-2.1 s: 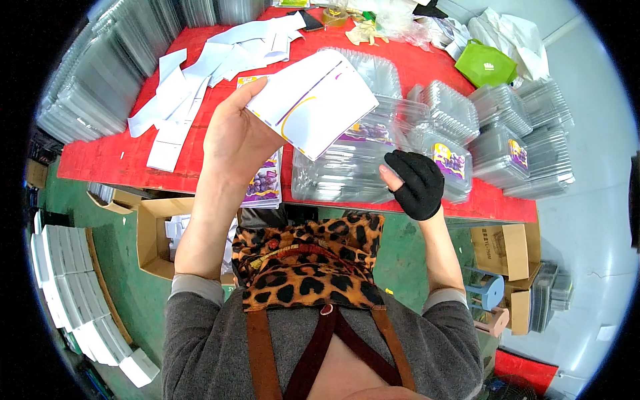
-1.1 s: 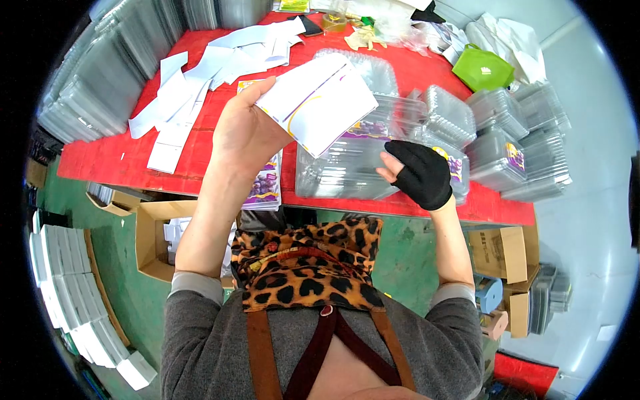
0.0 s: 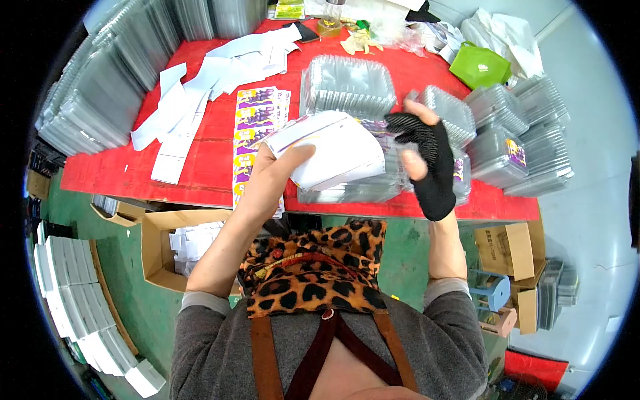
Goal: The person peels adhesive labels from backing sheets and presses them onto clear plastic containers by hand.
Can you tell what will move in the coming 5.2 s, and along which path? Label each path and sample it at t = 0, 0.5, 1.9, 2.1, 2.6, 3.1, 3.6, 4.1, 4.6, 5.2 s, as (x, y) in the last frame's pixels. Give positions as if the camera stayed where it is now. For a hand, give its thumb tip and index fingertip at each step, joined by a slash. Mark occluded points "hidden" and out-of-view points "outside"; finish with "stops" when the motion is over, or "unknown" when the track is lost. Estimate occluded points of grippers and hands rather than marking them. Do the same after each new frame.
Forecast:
white label backing sheet: (328, 150) (316, 147) (299, 104) (303, 95) (303, 97) (307, 103) (309, 110) (317, 148) (309, 174) (306, 182)
purple and yellow label: hidden (307, 108) (349, 211) (353, 171) (340, 154) (339, 157) (348, 149) hidden hidden hidden
stack of open clear plastic clamshell containers: (350, 135) (350, 135) (350, 135) (350, 135) (350, 135) (350, 135) (342, 154) (351, 125) stops
left hand: (307, 147)/(314, 129) (316, 143)/(317, 132) (252, 105)/(283, 77) (242, 93)/(277, 74) (247, 95)/(277, 76) (246, 99)/(280, 82) (250, 101)/(284, 88) (262, 136)/(277, 125) (292, 146)/(297, 135) (314, 157)/(321, 157)
right hand: (388, 159)/(403, 115) (362, 228)/(361, 219) (374, 218)/(371, 206) (370, 185)/(362, 176) (357, 174)/(349, 158) (347, 201)/(342, 158) (358, 186)/(360, 159) (367, 182)/(382, 163) (353, 215)/(339, 206) (328, 171)/(320, 142)

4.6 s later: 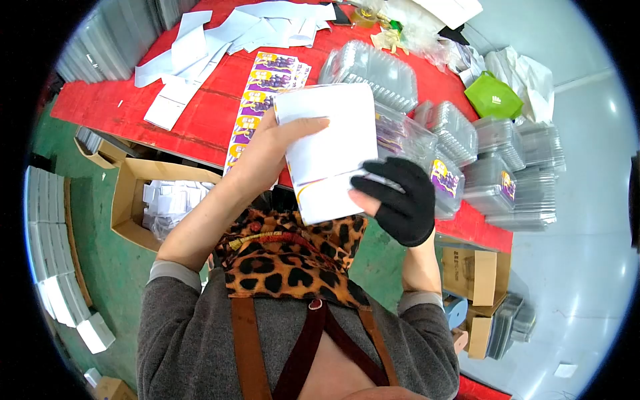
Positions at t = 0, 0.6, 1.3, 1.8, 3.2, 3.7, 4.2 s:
white label backing sheet: (330, 150) (324, 157) (346, 151) (310, 123) (276, 100) (277, 101) (291, 109)
purple and yellow label: hidden (336, 109) (450, 109) (399, 219) (364, 152) stops
stack of open clear plastic clamshell containers: (380, 118) (380, 118) (380, 118) (380, 118) (380, 118) (380, 118) (409, 139)
left hand: (324, 116)/(327, 107) (341, 134)/(345, 136) (338, 150)/(335, 139) (275, 97)/(283, 76) (241, 49)/(271, 42) (243, 55)/(270, 49) (253, 72)/(277, 66)
right hand: (363, 203)/(354, 190) (352, 152)/(356, 120) (460, 129)/(455, 118) (410, 230)/(414, 218) (364, 170)/(368, 153) (358, 181)/(389, 153) (406, 189)/(405, 183)

